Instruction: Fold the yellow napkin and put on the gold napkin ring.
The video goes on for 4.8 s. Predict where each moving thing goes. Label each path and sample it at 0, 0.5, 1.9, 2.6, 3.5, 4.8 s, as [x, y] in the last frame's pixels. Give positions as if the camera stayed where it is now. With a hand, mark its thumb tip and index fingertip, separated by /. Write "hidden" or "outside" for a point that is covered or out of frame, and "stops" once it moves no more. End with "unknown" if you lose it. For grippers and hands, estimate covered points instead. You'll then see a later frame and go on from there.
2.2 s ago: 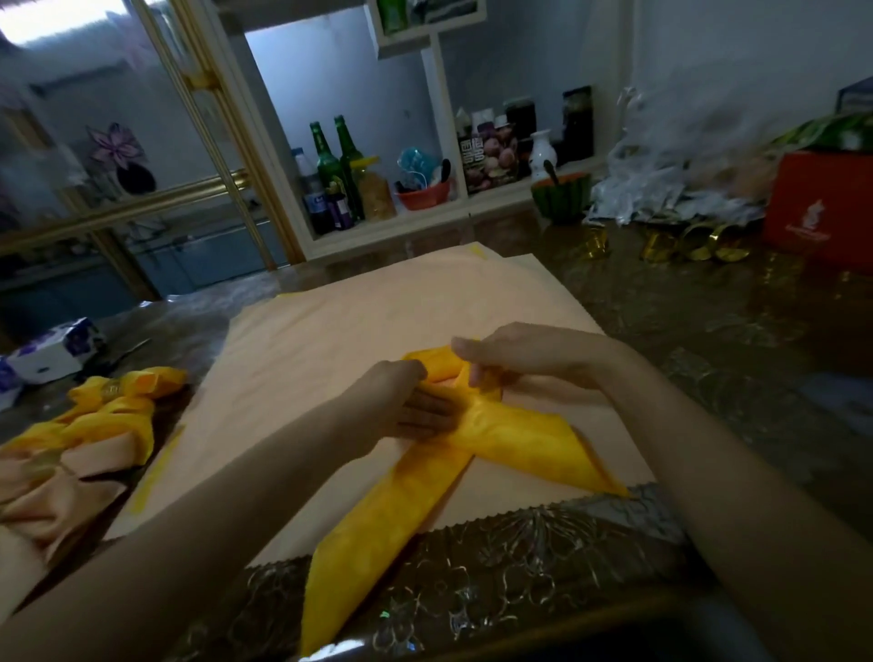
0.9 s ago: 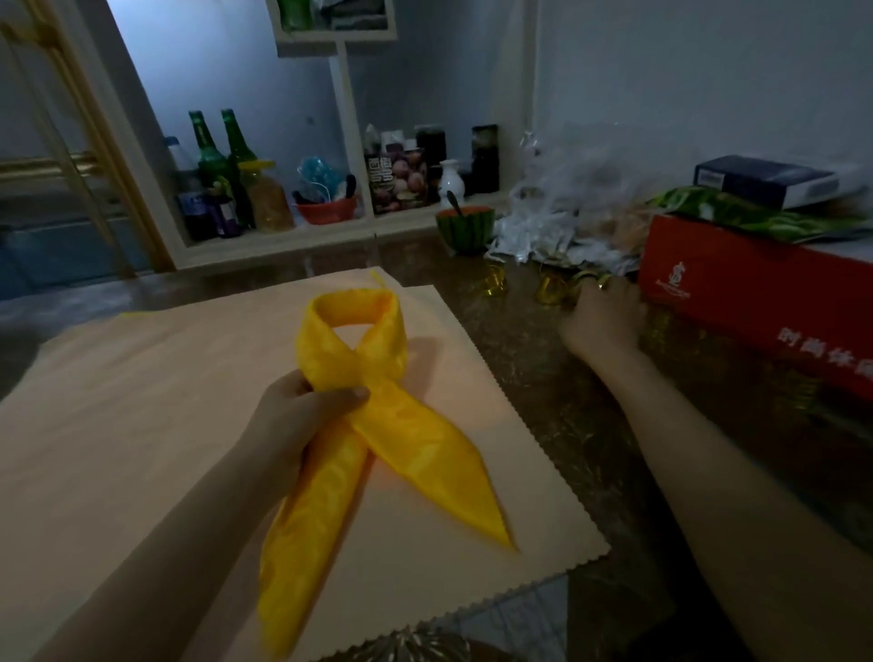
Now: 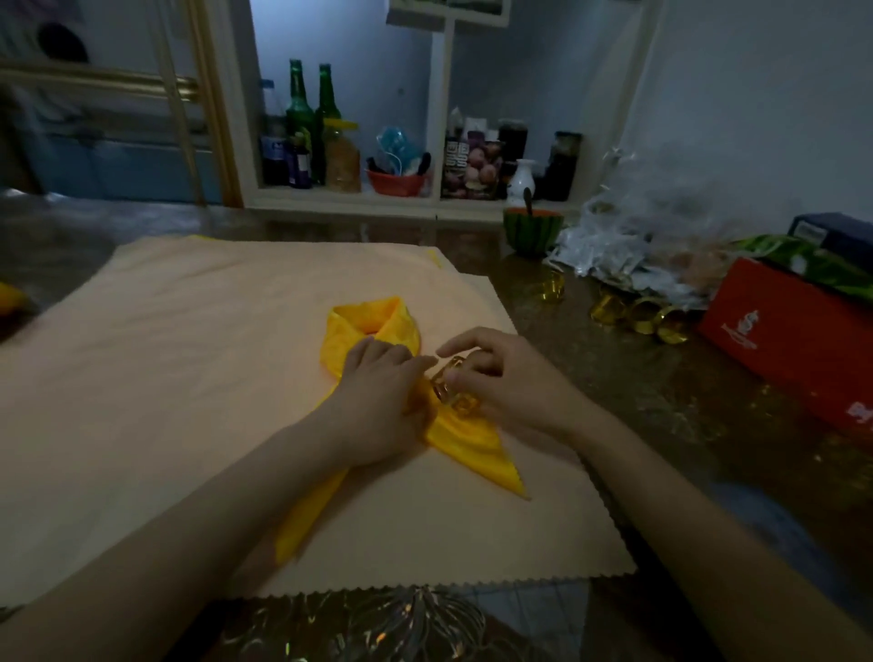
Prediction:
yellow napkin: [402, 403] [402, 393] [361, 366] [379, 373] [376, 370] [406, 372]
gold napkin ring: [454, 384] [464, 386] [438, 367] [453, 380] [453, 382] [419, 360]
left hand: [442, 395]/[446, 342] [437, 378]/[442, 360] [458, 377]/[448, 340] [443, 393]/[448, 336] [428, 370]/[443, 369] [432, 375]/[430, 324]
right hand: [447, 373]/[436, 353] [468, 386]/[441, 334] [449, 367]/[419, 340] [456, 372]/[443, 340] [467, 381]/[445, 362] [496, 392]/[499, 405]

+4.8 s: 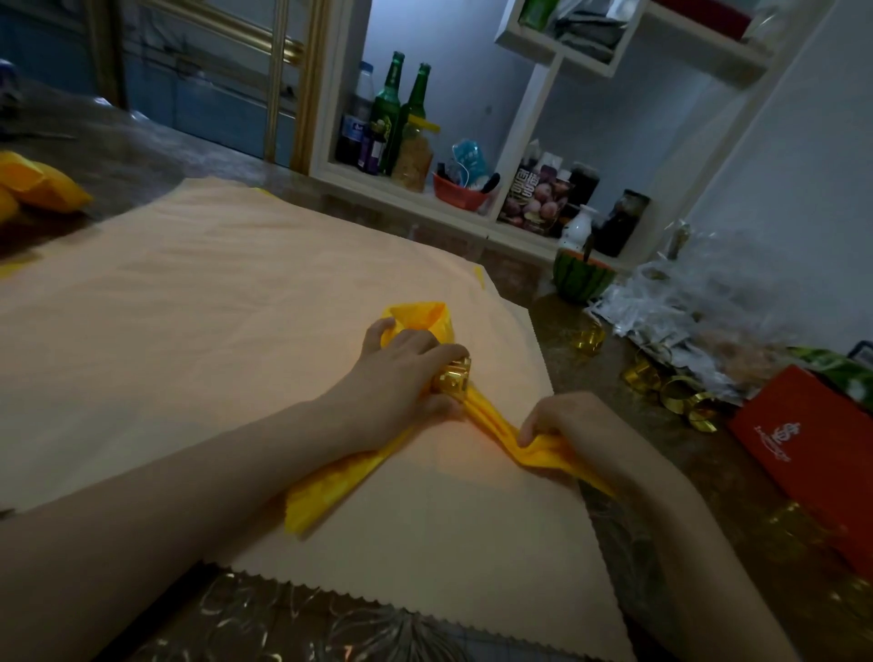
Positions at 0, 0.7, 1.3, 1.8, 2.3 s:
yellow napkin: [436, 382] [411, 382] [420, 387] [446, 411] [477, 385]
gold napkin ring: [453, 374] [450, 395] [465, 386] [459, 398] [448, 378]
left hand: [463, 393]/[474, 341] [455, 335]/[421, 327] [427, 368]/[451, 357] [463, 425]/[503, 350] [459, 403]/[470, 342]
right hand: [521, 429]/[522, 445] [461, 400]/[452, 385] [460, 388]/[451, 362] [457, 398]/[444, 396] [498, 391]/[489, 384]

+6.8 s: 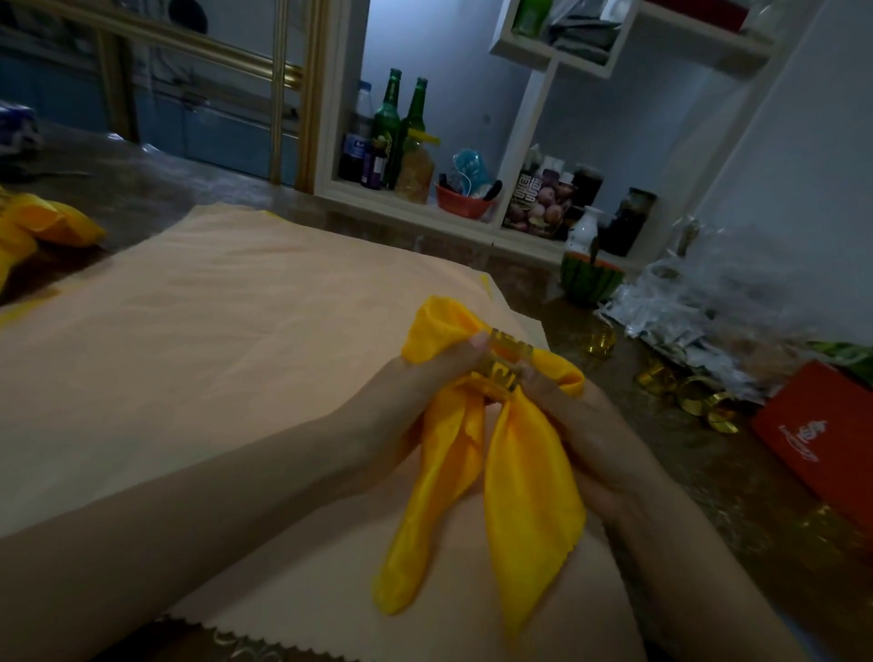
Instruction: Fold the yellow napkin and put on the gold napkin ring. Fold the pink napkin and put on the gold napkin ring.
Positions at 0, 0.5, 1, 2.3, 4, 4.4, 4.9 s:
yellow napkin: hidden [468, 382] [552, 368] [693, 426] stops
gold napkin ring: hidden [461, 347] [549, 335] [680, 410] [680, 410] [680, 410] hidden
pink napkin: [286, 362] [286, 362] [286, 362] [361, 383] [330, 382] [302, 381] [279, 387]

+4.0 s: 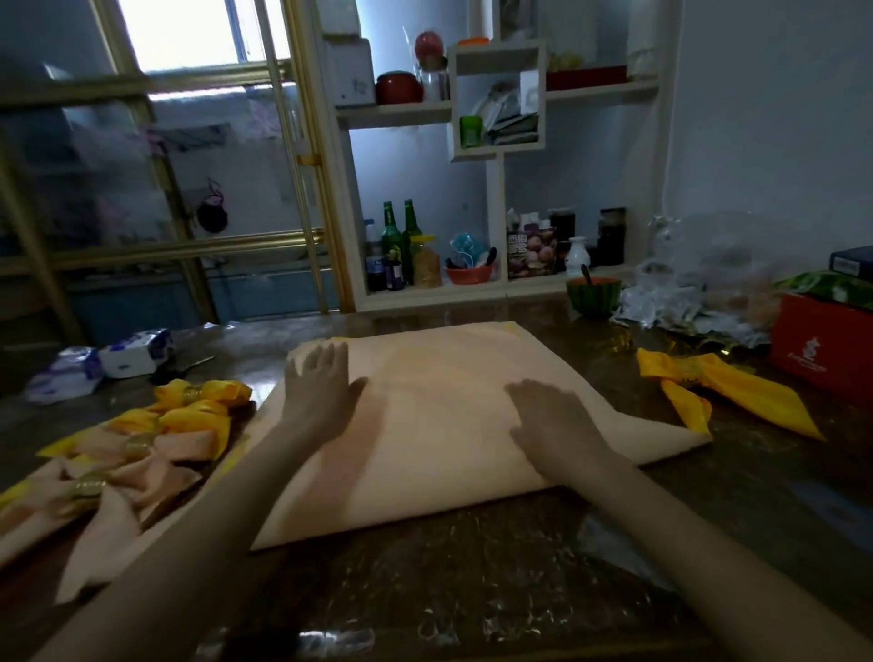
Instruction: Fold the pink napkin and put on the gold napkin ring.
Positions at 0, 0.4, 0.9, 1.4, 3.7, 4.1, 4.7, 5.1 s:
pink napkin: [436, 430] [415, 439] [397, 451] [414, 437] [431, 441] [421, 436] stops
left hand: [367, 376]/[346, 345] [397, 445]/[374, 445] [353, 420]/[336, 417] [314, 429]/[291, 433] unknown
right hand: [513, 420]/[507, 378] [458, 455]/[467, 425] [393, 431]/[398, 406] [392, 425]/[401, 401] [405, 418]/[411, 396] [402, 439]/[409, 408] [400, 429]/[403, 408] [416, 400]/[414, 387]

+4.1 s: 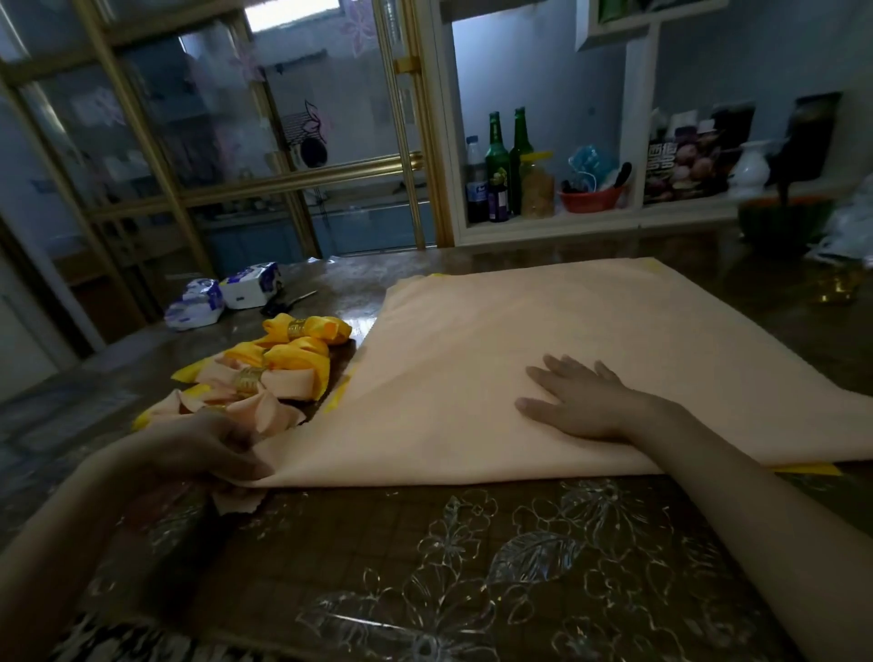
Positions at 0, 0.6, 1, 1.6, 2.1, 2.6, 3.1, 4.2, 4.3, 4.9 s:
pink napkin: [539, 396] [536, 396] [533, 398] [558, 398] [583, 401] [535, 403] [544, 413] [536, 425] stops
left hand: [253, 482]/[258, 466] [239, 492]/[255, 462] [522, 381]/[533, 373] [617, 452]/[573, 385] [513, 336]/[497, 324] [497, 331]/[475, 335] [499, 319]/[490, 312] [508, 329]/[515, 324] [504, 331]/[515, 325] [517, 335]/[515, 326]
right hand: [519, 400]/[525, 362] [517, 388]/[518, 361] [539, 355]/[535, 339] [617, 416]/[609, 377] [649, 355]/[647, 322] [558, 330]/[581, 315] [571, 319]/[580, 308] [561, 319]/[549, 317] [568, 320]/[552, 319] [556, 322]/[550, 315]

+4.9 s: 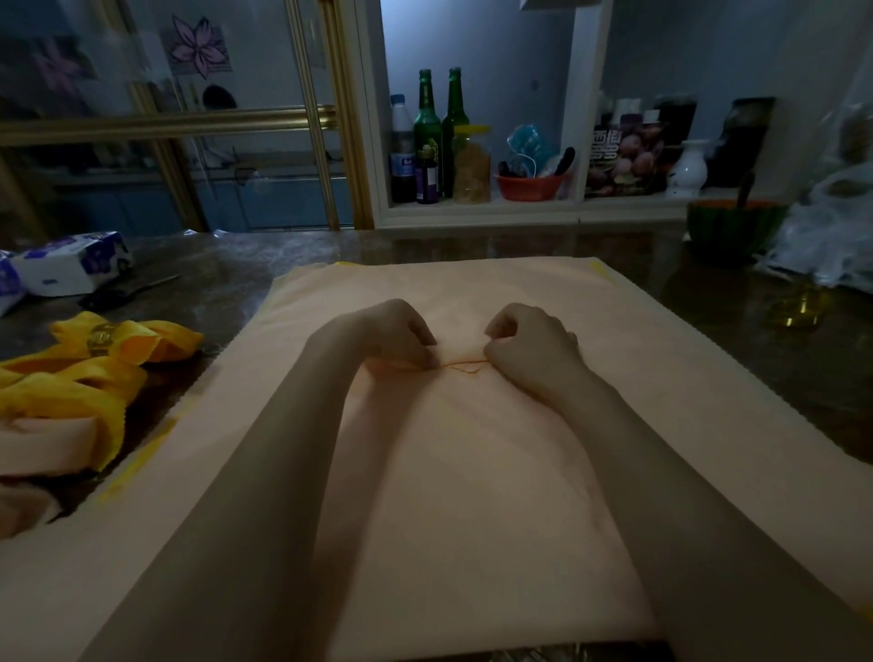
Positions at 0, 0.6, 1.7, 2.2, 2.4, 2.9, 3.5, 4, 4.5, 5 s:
pink napkin: [464, 485] [461, 488] [457, 475] [460, 474] [456, 479] [451, 478] [459, 472] [461, 476] [465, 461] [479, 467]
left hand: [436, 357]/[435, 342] [440, 370]/[431, 359] [407, 372]/[407, 377] [387, 371]/[399, 365] [378, 389]/[398, 389] [377, 392]/[379, 379] [366, 394]/[381, 393] [386, 406]/[383, 396] [396, 385]/[381, 380] [454, 381]/[446, 370]
right hand: [488, 342]/[481, 331] [489, 342]/[488, 354] [495, 356]/[487, 369] [537, 357]/[520, 345] [542, 369]/[526, 369] [539, 367]/[542, 380] [550, 374]/[536, 375] [544, 400]/[536, 399] [544, 377]/[543, 372] [535, 384]/[524, 377]

